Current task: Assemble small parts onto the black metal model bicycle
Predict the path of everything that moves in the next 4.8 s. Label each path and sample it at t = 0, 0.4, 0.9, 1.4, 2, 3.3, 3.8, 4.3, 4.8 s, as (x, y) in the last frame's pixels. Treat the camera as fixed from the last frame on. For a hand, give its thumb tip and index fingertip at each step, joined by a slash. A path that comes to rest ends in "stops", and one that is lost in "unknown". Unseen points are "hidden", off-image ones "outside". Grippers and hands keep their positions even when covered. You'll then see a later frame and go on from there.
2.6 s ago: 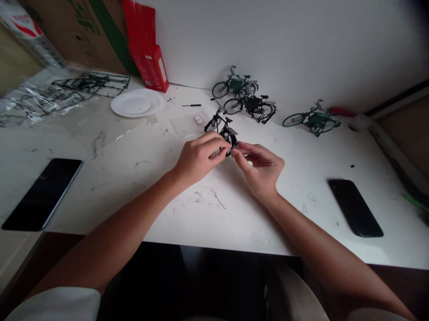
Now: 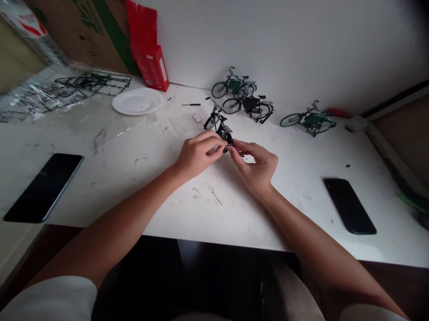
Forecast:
black metal model bicycle: (219, 128) (218, 127) (229, 126) (209, 128) (197, 121) (204, 125) (197, 127) stops
small black-handled screwdriver: hidden hidden (237, 151) (237, 147) (237, 143) (241, 142) (233, 144) (232, 146) (231, 149)
left hand: (222, 145)/(227, 146) (223, 146)/(229, 146) (224, 143)/(217, 154) (223, 132)/(221, 129) (211, 126)/(204, 125) (226, 147)/(215, 130) (216, 143)/(207, 125) stops
right hand: (230, 149)/(231, 141) (230, 149)/(231, 144) (249, 134)/(252, 131) (239, 137)/(241, 136) (237, 144)/(237, 146) (243, 143)/(237, 140) (232, 147)/(228, 142) (230, 148)/(226, 145) (228, 148)/(226, 148)

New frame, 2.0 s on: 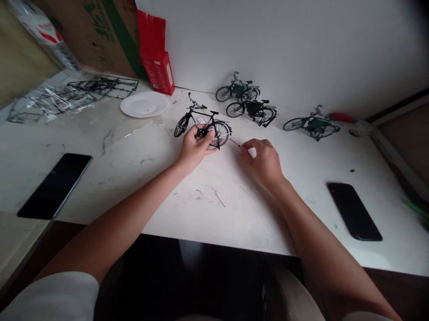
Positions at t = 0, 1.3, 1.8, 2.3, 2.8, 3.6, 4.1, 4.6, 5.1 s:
black metal model bicycle: (202, 125) (208, 129) (201, 130) (202, 134) (201, 132) (194, 115) (216, 132) (218, 134) (203, 122)
small black-handled screwdriver: (241, 146) (244, 146) (237, 148) (235, 149) (234, 152) (225, 159) stops
left hand: (215, 129)/(208, 128) (229, 150)/(219, 133) (220, 145)/(211, 128) (219, 148)/(211, 127) (219, 147)/(213, 129) (209, 129)/(198, 115) (227, 151)/(217, 130) (224, 150)/(224, 130) (218, 135)/(214, 121)
right hand: (241, 148)/(241, 149) (247, 146)/(241, 143) (236, 150)/(232, 145) (233, 151)/(230, 148) (232, 151)/(229, 151) (219, 160)/(217, 155) (230, 152)/(231, 148) (237, 151)/(230, 147) (227, 155)/(227, 150)

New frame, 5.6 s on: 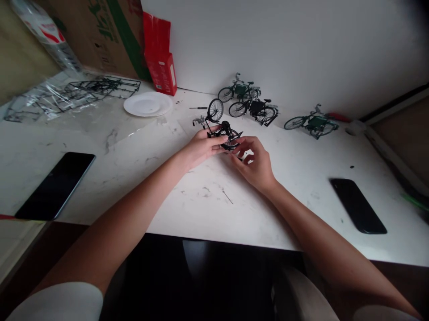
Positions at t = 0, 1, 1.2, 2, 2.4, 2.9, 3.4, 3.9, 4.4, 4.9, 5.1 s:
black metal model bicycle: (218, 129) (227, 136) (225, 135) (224, 134) (223, 134) (234, 127) (233, 127) (216, 131) (218, 131) (221, 136) (222, 135)
left hand: (230, 137)/(229, 129) (234, 132)/(235, 137) (231, 130)/(233, 134) (230, 126)/(233, 133) (235, 127)/(237, 138) (238, 139)/(232, 125) (243, 136)/(240, 147) (233, 131)/(227, 133) (237, 134)/(231, 135) (240, 140)/(234, 139) (242, 145)/(235, 138)
right hand: (230, 155)/(236, 143) (235, 154)/(232, 151) (237, 154)/(230, 148) (234, 156)/(230, 154) (234, 154)/(231, 152) (259, 134)/(259, 132) (265, 132)/(264, 134) (255, 136)/(252, 137) (244, 143)/(249, 141) stops

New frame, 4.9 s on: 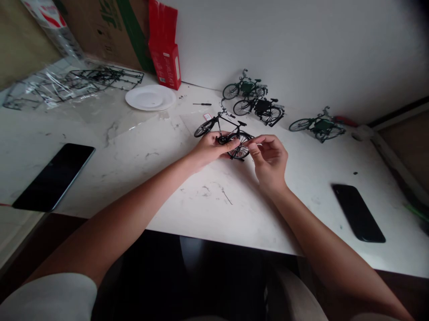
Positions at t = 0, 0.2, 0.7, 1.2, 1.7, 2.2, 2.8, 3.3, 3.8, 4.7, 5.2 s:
black metal model bicycle: (225, 135) (225, 134) (224, 134) (226, 132) (230, 134) (228, 134) (226, 135) (228, 133) (223, 126) (199, 107) (205, 115)
left hand: (243, 140)/(237, 138) (245, 146)/(238, 138) (244, 149)/(238, 137) (245, 148)/(238, 138) (245, 149)/(238, 139) (246, 149)/(237, 139) (243, 150)/(236, 139) (244, 148)/(237, 136) (240, 138)/(231, 127) (218, 113)/(210, 105) (224, 124)/(217, 114)
right hand: (248, 145)/(253, 142) (249, 144)/(253, 141) (249, 144)/(254, 136) (252, 141)/(252, 135) (254, 141)/(252, 136) (253, 142)/(254, 135) (251, 143)/(258, 133) (250, 144)/(256, 134) (253, 141)/(257, 131) (174, 190)/(176, 171) (216, 170)/(211, 164)

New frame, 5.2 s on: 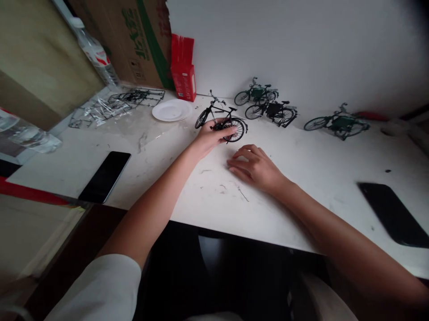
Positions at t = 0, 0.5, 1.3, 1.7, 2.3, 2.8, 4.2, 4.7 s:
black metal model bicycle: (221, 121) (233, 132) (240, 133) (240, 131) (244, 126) (233, 124) stops
left hand: (238, 128)/(231, 120) (248, 142)/(241, 130) (254, 145)/(243, 135) (251, 146)/(240, 137) (259, 136)/(256, 140) (250, 132)/(246, 133) (242, 133)/(239, 132) (244, 135)/(241, 133)
right hand: (232, 170)/(227, 165) (263, 143)/(265, 130) (258, 149)/(256, 140) (260, 150)/(255, 141) (259, 148)/(254, 145) (255, 156)/(249, 150) (243, 198)/(243, 197) (246, 188)/(243, 187)

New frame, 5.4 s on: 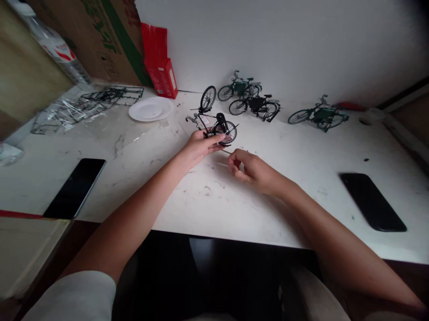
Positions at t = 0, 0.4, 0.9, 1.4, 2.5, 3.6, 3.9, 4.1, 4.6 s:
black metal model bicycle: (212, 124) (212, 120) (213, 120) (214, 121) (222, 129) (218, 127) (207, 122) (207, 121) (211, 122)
thin silver metal rod part: (230, 159) (236, 146) (233, 148) (233, 147) (237, 145) (234, 149) hidden hidden hidden
left hand: (227, 135)/(224, 132) (227, 132)/(224, 128) (229, 132)/(225, 130) (229, 134)/(225, 131) (238, 142)/(232, 138) (238, 141)/(231, 139) (228, 133)/(219, 129) (227, 132)/(219, 128) (231, 135)/(223, 130)
right hand: (231, 171)/(231, 170) (237, 145)/(239, 154) (236, 147)/(238, 157) (235, 145)/(240, 156) (239, 141)/(241, 144) (232, 151)/(235, 147) (220, 167)/(220, 166) (214, 169)/(212, 171) (214, 167)/(215, 169)

